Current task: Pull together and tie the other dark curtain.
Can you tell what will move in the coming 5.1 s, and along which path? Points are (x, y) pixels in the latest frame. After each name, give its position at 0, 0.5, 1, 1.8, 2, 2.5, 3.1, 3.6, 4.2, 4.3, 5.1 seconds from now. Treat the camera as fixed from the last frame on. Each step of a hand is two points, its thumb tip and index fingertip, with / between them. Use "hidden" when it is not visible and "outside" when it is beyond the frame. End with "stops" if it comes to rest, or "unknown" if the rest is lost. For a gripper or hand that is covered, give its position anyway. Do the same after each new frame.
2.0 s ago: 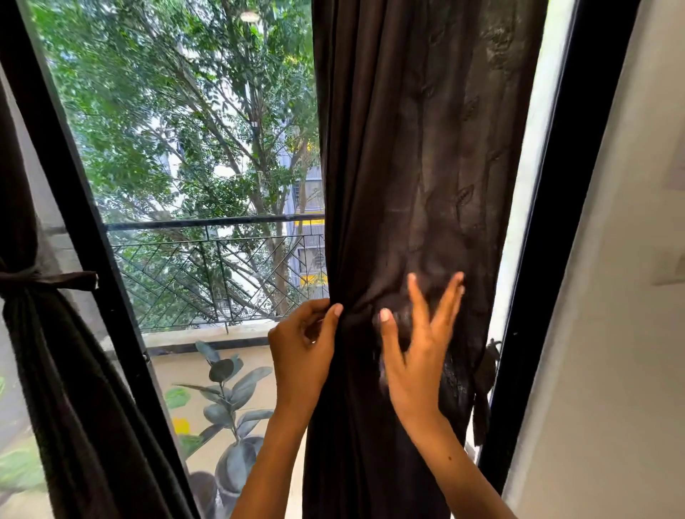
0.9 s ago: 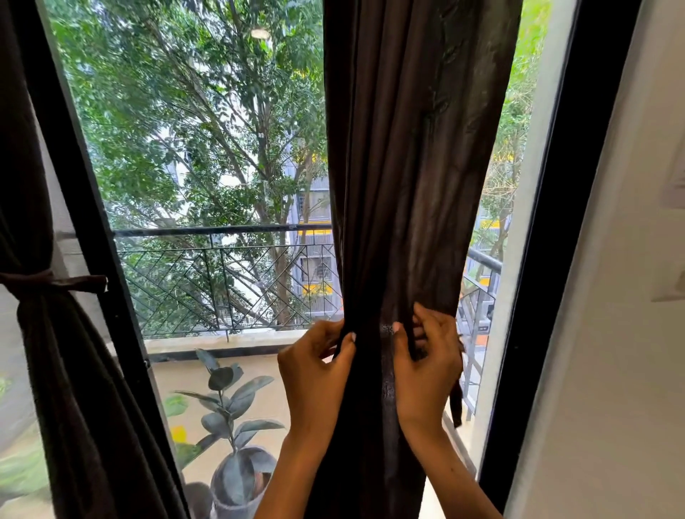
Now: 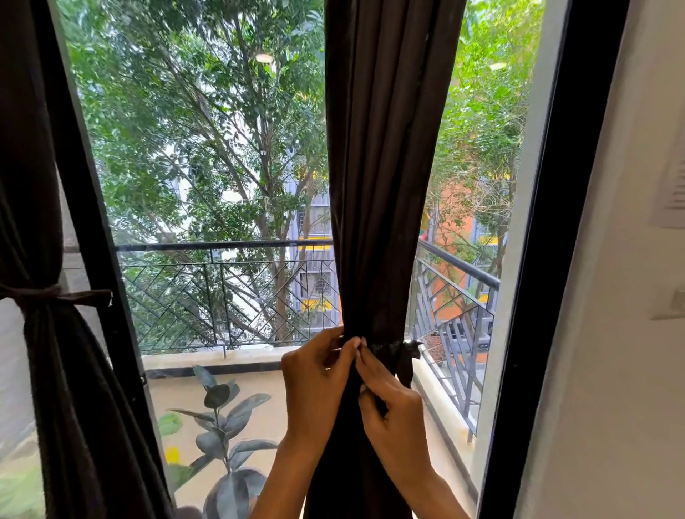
dark fabric curtain tie: (405, 360) (405, 360) (399, 363) (392, 368) (399, 355) (420, 457) (392, 370) (397, 397) (350, 333) (344, 332) (357, 348)
left hand: (357, 339)/(361, 333) (354, 335)/(357, 332) (359, 342)/(368, 337) (367, 339)/(364, 338) (367, 340)/(365, 339) (368, 345)/(367, 342) (384, 349)/(344, 305) (373, 337)/(338, 370) (379, 354)/(377, 351) (368, 339)/(369, 352) (355, 354)/(363, 337)
right hand: (366, 390)/(356, 342) (404, 325)/(417, 324) (371, 349)/(358, 328) (389, 375)/(385, 365) (392, 361)/(394, 354) (364, 379)/(370, 348) (360, 371)/(380, 350) (381, 392)/(400, 372) (374, 365)/(380, 336) (368, 376)/(374, 336) (369, 365)/(363, 351)

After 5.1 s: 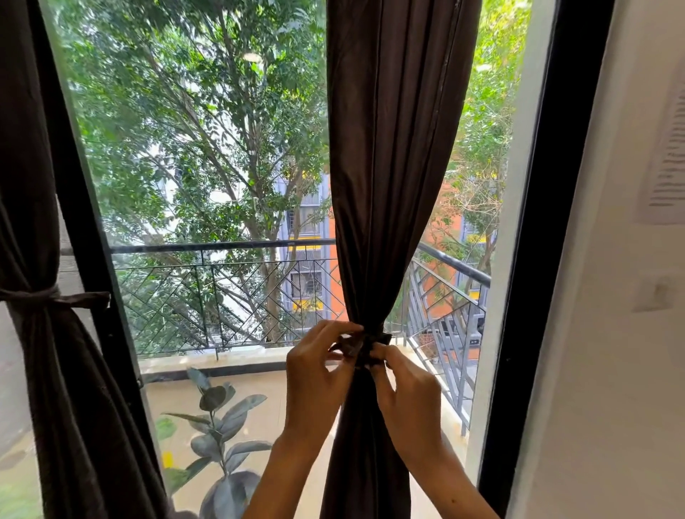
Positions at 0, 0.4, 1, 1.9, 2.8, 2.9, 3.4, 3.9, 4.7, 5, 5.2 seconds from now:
dark brown curtain: (376, 244) (371, 242) (381, 243) (379, 244) (382, 253) (383, 254) (389, 252) (396, 252) (392, 250) (391, 251) (402, 251)
dark fabric curtain tie: (362, 345) (366, 347) (374, 338) (366, 352) (359, 354) (361, 351) (366, 351) (368, 350) (364, 345) (367, 342) (373, 337)
left hand: (359, 350)/(367, 333) (357, 349)/(372, 342) (379, 348)/(370, 328) (352, 353)/(356, 349) (352, 348)/(347, 348) (353, 348)/(345, 346) (360, 342)/(353, 342) (362, 345)/(355, 345) (354, 336)/(355, 339) (360, 328)/(360, 329) (355, 322)/(351, 326)
right hand: (372, 361)/(366, 347) (366, 374)/(361, 373) (386, 336)/(390, 330) (377, 361)/(381, 340) (375, 355)/(373, 341) (376, 352)/(374, 343) (389, 361)/(374, 353) (375, 357)/(369, 350) (370, 362)/(367, 366) (380, 367)/(371, 368) (407, 359)/(396, 350)

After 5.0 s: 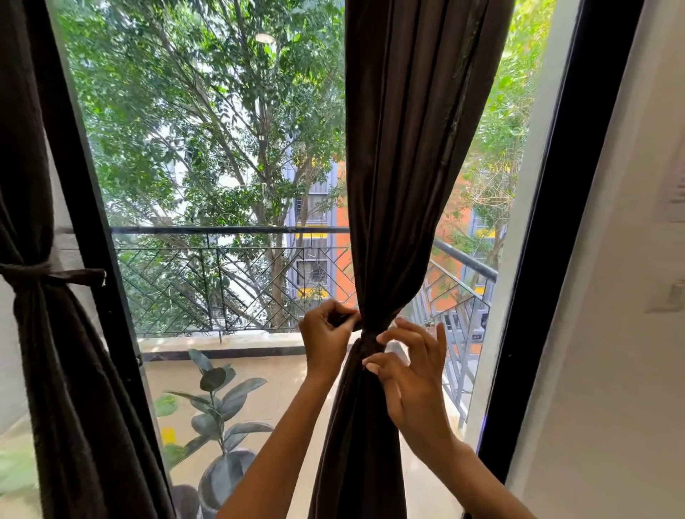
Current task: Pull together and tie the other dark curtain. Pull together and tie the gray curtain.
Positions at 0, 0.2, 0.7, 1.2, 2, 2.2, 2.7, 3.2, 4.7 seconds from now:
dark brown curtain: (393, 238) (405, 238) (423, 202) hidden hidden hidden hidden hidden hidden
dark fabric curtain tie: (364, 330) (370, 325) (389, 301) hidden hidden hidden hidden hidden hidden
left hand: (358, 315)/(357, 317) (353, 309)/(348, 313) (499, 342)/(510, 303) outside outside outside outside outside outside
right hand: (375, 355)/(366, 356) (403, 349)/(392, 339) (552, 354)/(561, 316) outside outside outside outside outside outside

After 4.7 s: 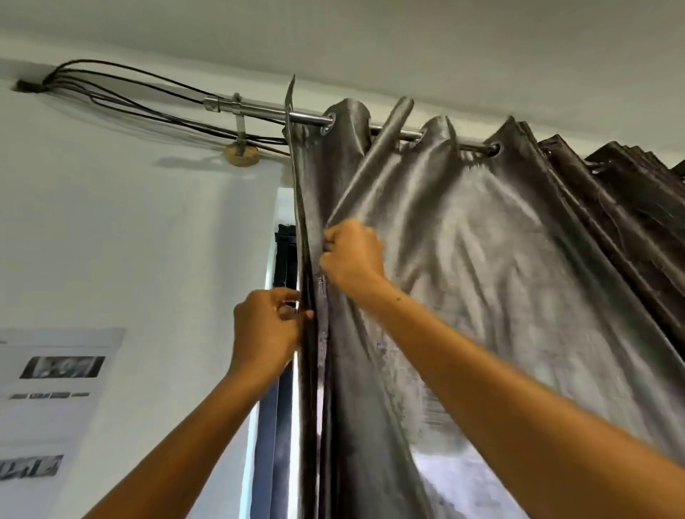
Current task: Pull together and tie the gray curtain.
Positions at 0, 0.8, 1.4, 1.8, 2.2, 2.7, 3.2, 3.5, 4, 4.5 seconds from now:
gray textured curtain: (428, 332) (513, 330) (440, 313) (383, 311) (424, 299) (423, 300) (325, 298) (360, 301) (332, 343) outside
left hand: (312, 308)/(313, 297) (409, 245)/(421, 234) (345, 267)/(349, 256) (295, 266)/(305, 244) (340, 258)/(341, 249) (327, 254)/(338, 223) (284, 248)/(294, 220) (304, 256)/(300, 222) (285, 363)/(273, 354) outside
right hand: (343, 255)/(330, 261) (488, 215)/(490, 238) (468, 226)/(460, 220) (366, 211)/(366, 216) (443, 192)/(452, 193) (463, 211)/(452, 206) (320, 159)/(314, 161) (391, 199)/(384, 191) (409, 367)/(397, 340) outside

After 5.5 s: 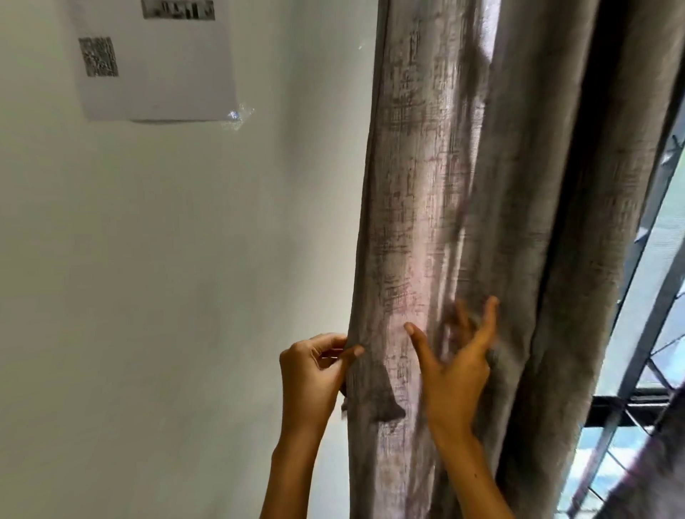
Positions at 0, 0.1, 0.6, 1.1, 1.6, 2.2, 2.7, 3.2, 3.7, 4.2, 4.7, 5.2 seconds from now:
gray textured curtain: (482, 257) (483, 261) (480, 269) (457, 277) (455, 271) (462, 293) (475, 293) (459, 293) (472, 295) (476, 297) (478, 292) (468, 282)
left hand: (364, 346)/(359, 337) (364, 343)/(357, 336) (362, 355)/(356, 346) (362, 348)/(350, 347) (363, 355)/(358, 342) (379, 367)/(379, 351) (380, 356)/(382, 346) (341, 355)/(338, 333) (375, 359)/(366, 357) (372, 358)/(370, 347) (377, 353)/(377, 352) (375, 356)/(370, 349)
right hand: (407, 327)/(484, 296) (412, 333)/(442, 301) (401, 336)/(506, 311) (384, 365)/(391, 336) (355, 389)/(348, 353) (377, 377)/(395, 332) (401, 384)/(403, 340) (395, 349)/(440, 310) (399, 369)/(399, 355) (386, 389)/(382, 355) (390, 371)/(400, 335) (418, 351)/(441, 320)

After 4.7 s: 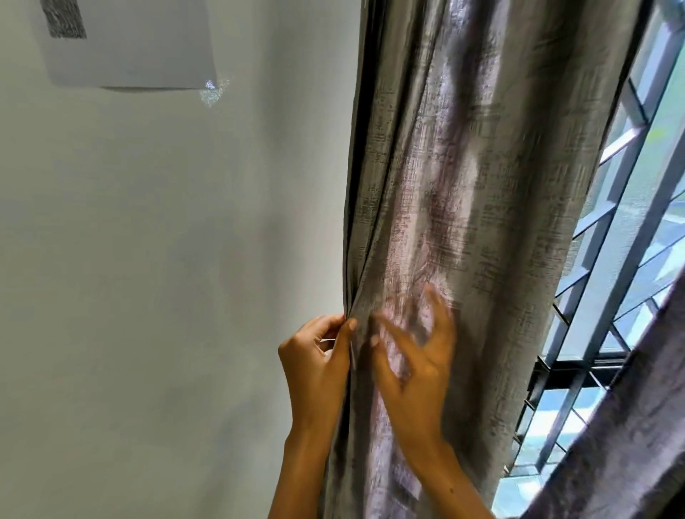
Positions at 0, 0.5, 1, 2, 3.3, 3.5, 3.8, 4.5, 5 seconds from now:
gray textured curtain: (455, 257) (446, 250) (455, 255) (444, 259) (443, 270) (440, 276) (443, 277) (474, 269) (437, 259)
left hand: (361, 318)/(360, 316) (359, 320)/(354, 313) (363, 324)/(363, 314) (364, 326)/(363, 316) (372, 328)/(371, 325) (371, 325)/(367, 319) (370, 328)/(362, 318) (370, 324)/(364, 316) (379, 327)/(370, 320)
right hand: (373, 334)/(383, 302) (400, 317)/(421, 287) (369, 351)/(371, 308) (369, 357)/(373, 318) (379, 362)/(370, 330) (387, 340)/(410, 305) (423, 325)/(435, 300) (378, 365)/(372, 328) (426, 329)/(429, 310)

